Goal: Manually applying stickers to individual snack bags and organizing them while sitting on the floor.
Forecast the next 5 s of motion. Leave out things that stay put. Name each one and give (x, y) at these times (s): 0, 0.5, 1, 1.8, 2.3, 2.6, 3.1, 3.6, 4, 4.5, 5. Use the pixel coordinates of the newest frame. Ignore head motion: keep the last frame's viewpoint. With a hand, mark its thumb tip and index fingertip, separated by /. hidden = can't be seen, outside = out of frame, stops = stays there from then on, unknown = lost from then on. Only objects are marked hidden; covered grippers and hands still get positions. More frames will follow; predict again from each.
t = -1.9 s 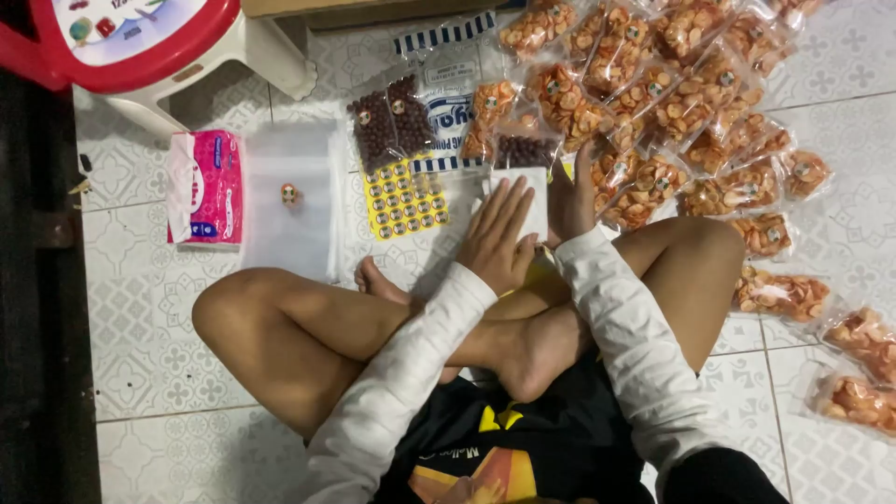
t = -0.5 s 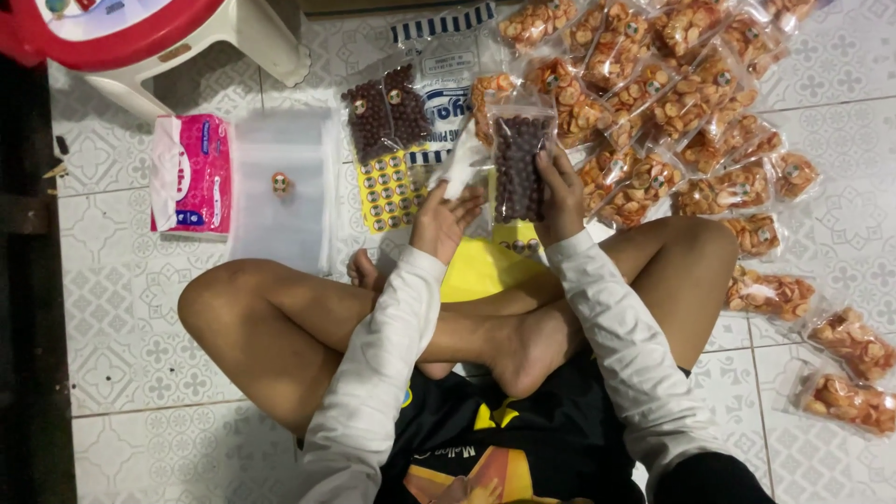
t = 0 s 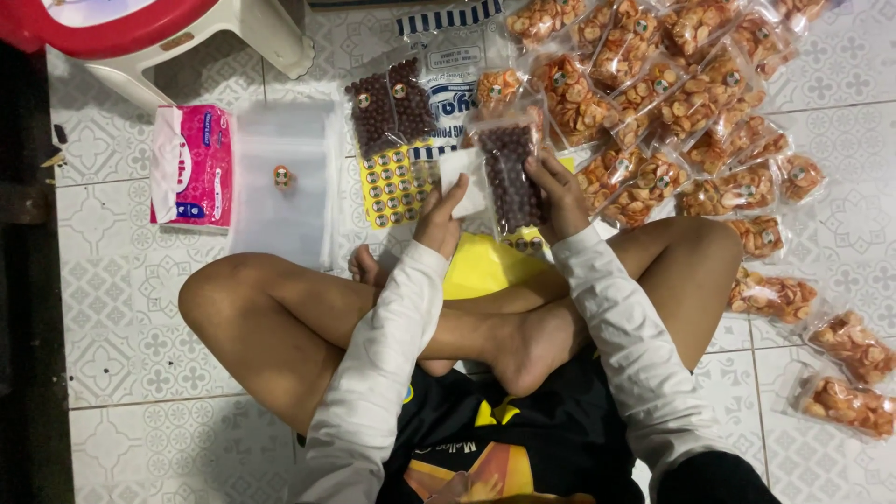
white tissue: (461, 182) (459, 202) (455, 215) hidden hidden hidden hidden hidden hidden hidden hidden
bag of dark brown round snacks: (512, 172) (488, 180) (474, 181) (509, 213) (476, 209) hidden hidden hidden hidden hidden (484, 211)
yellow sheet with one row of stickers: (539, 224) (539, 224) (539, 197) (437, 150) (401, 154) (399, 166) (424, 172) (440, 175) (431, 169) (441, 177) (410, 166)
small round logo sticker: hidden hidden hidden (511, 194) hidden hidden hidden hidden hidden hidden (484, 198)
left hand: (466, 178)/(464, 174) (470, 148)/(471, 162) (442, 161)/(444, 170) (496, 217)/(480, 181) (462, 175)/(453, 176) (475, 189)/(460, 171) (480, 196)/(476, 182) (495, 201)/(505, 203) (483, 201)/(487, 196) (492, 204)/(499, 195) (476, 204)/(464, 193)
right hand: (522, 157)/(519, 153) (545, 141)/(526, 141) (570, 217)/(578, 212) (505, 167)/(517, 160) (477, 201)/(482, 181) (486, 195)/(489, 184) (487, 196)/(495, 192) (487, 198)/(497, 193) (492, 194)/(499, 191) (497, 195)/(500, 196) (487, 198)/(498, 182)

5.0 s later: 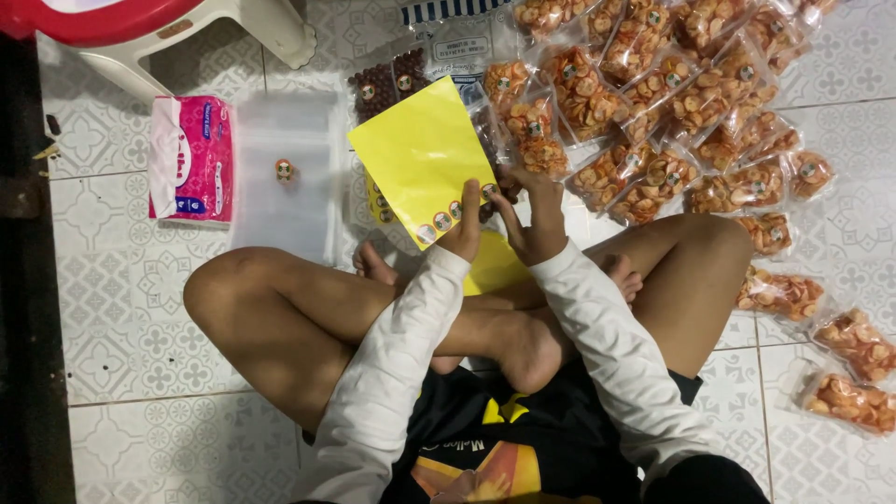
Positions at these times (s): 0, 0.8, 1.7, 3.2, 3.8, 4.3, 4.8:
white tissue: hidden hidden (438, 168) (455, 178) stops
bag of dark brown round snacks: (489, 204) (527, 219) (473, 173) (486, 170) (490, 173) stops
yellow sheet with one row of stickers: (423, 160) (479, 167) (536, 210) stops
small round logo sticker: (490, 192) (509, 167) (532, 169) (489, 171) (491, 177) (493, 181) (483, 180)
left hand: (481, 198)/(468, 186) (517, 200)/(508, 190) (446, 152)/(423, 152) (485, 184)/(465, 154) (484, 183)/(467, 150) (486, 185)/(472, 154) (481, 168)/(447, 159)
right hand: (493, 191)/(505, 176) (513, 163)/(517, 158) (539, 164)/(544, 158) (494, 169)/(499, 168) (483, 173)/(531, 124) (497, 168)/(499, 149) (485, 188)/(492, 155)

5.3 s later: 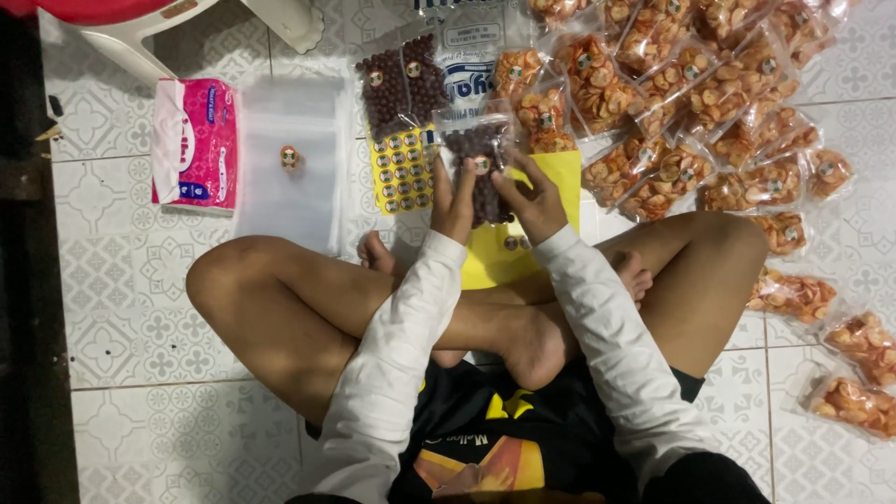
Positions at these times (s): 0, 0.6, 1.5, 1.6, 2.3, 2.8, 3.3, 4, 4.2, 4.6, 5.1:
white tissue: (448, 162) (352, 166) (445, 180) (448, 183) (473, 195) (740, 218) (541, 183) (532, 231) (544, 186) (563, 244) (579, 246)
bag of dark brown round snacks: (480, 165) (418, 74) stops
small round logo sticker: (480, 165) (410, 71) hidden hidden hidden (408, 67) stops
clear bag of orange chips: (792, 294) (792, 294) (792, 294) (792, 294) (789, 296) (778, 244) (601, 186) (539, 186) (549, 188) (569, 191) (588, 193)
left hand: (472, 159)/(445, 151) (336, 177)/(327, 163) (434, 176)/(411, 175) (430, 182)/(412, 178) (471, 182)/(454, 179) (795, 271)/(775, 226) (579, 213)/(562, 189) (541, 275)/(564, 220) (550, 228)/(571, 166) (566, 286)/(591, 229) (578, 287)/(606, 234)
right hand: (486, 177)/(500, 146) (388, 83)/(403, 63) (765, 266)/(765, 256) (784, 315)/(791, 314) (789, 294)/(817, 320) (761, 267)/(813, 251) (628, 182)/(625, 180) (594, 172)/(550, 135) (581, 201)/(544, 170) (633, 172)/(606, 130) (664, 179)/(610, 137)

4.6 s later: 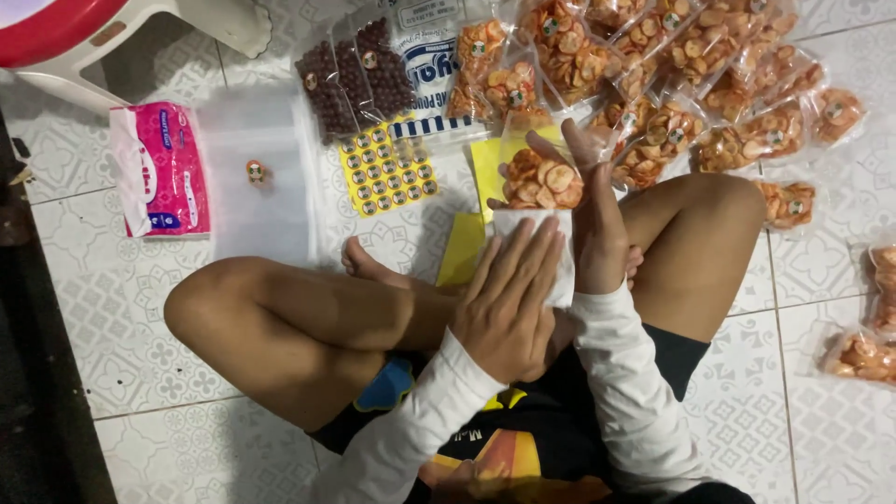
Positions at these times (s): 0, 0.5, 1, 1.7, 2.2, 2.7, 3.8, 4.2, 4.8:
white tissue: (538, 252) (554, 253) (524, 171) (420, 195) (512, 201) (526, 245) hidden hidden hidden
yellow sheet with one row of stickers: (493, 175) (493, 175) (493, 175) (493, 175) (537, 174) (582, 106) (451, 144) (443, 132) (457, 139)
clear bag of orange chips: (542, 189) (565, 186) (553, 224) (462, 191) (469, 206) (479, 217) hidden hidden hidden
left hand: (545, 297)/(565, 234) (558, 297)/(582, 237) (517, 208)/(537, 159) (451, 185)/(462, 173) (459, 204)/(461, 183) (504, 256)/(456, 139) (500, 227)/(493, 189) (479, 213)/(488, 175) (491, 215)/(494, 185)
right hand: (607, 164)/(576, 116) (644, 166)/(583, 121) (607, 170)/(593, 137) (577, 111)/(570, 112) (554, 188)/(563, 179) (650, 145)/(657, 137) (507, 229)/(519, 204) (500, 214)/(513, 201) (504, 219)/(509, 199)

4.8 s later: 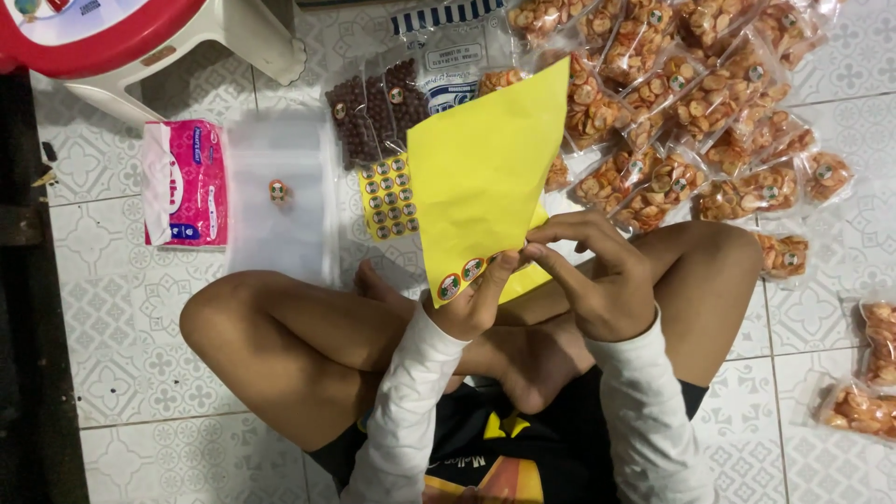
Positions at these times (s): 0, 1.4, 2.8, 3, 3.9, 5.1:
white tissue: hidden hidden (409, 227) (400, 225) (448, 226) (453, 230)
yellow sheet with one row of stickers: (486, 175) (470, 174) (560, 186) (544, 217) (531, 227) (531, 227)
clear bag of orange chips: hidden hidden (455, 229) (455, 228) (499, 227) (503, 232)
small round logo sticker: hidden (529, 251) (597, 177) (568, 200) (498, 236) hidden
left hand: (514, 247)/(519, 219) (519, 242)/(526, 218) (423, 238)/(408, 206) (415, 245)/(401, 213) (492, 247)/(470, 187) (493, 254)/(474, 194)
right hand: (524, 251)/(531, 233) (549, 238)/(543, 234) (600, 170)/(608, 172) (568, 194)/(575, 196) (509, 230)/(515, 222) (494, 234)/(547, 159)

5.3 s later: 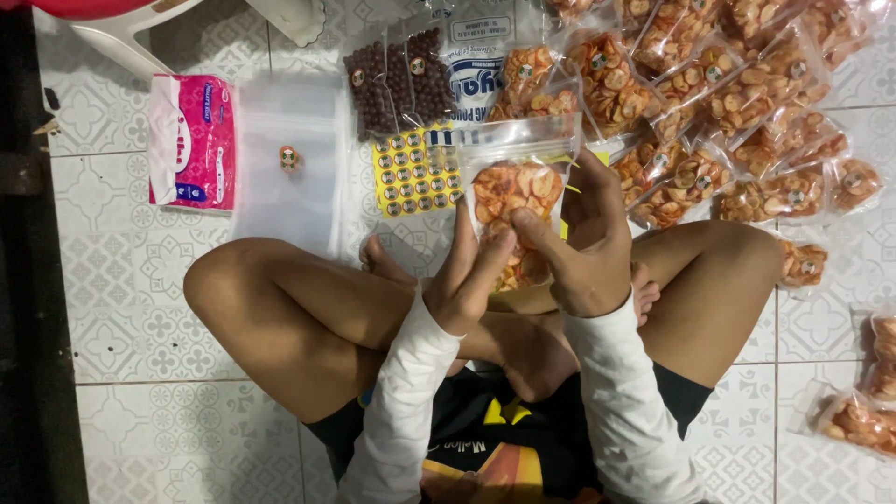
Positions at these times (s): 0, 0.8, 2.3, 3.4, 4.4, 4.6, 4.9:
white tissue: (472, 207) (472, 220) (808, 364) (749, 238) (697, 249) (683, 291) (660, 239)
clear bag of orange chips: (515, 213) (519, 223) (781, 258) stops
clear bag of orange chips: (860, 421) (860, 421) (830, 414) (727, 271) (595, 302) (623, 221) (521, 201)
left hand: (512, 245)/(493, 184) (501, 267)/(483, 212) (838, 351)/(819, 342) (726, 310)/(766, 295) (683, 312)/(702, 257) (678, 353)/(694, 300) (650, 310)/(679, 249)
right hand: (515, 214)/(577, 142) (513, 241)/(563, 167) (821, 396)/(872, 452) (695, 322)/(694, 287) (655, 304)/(612, 263) (701, 273)/(634, 222) (613, 294)/(603, 271)

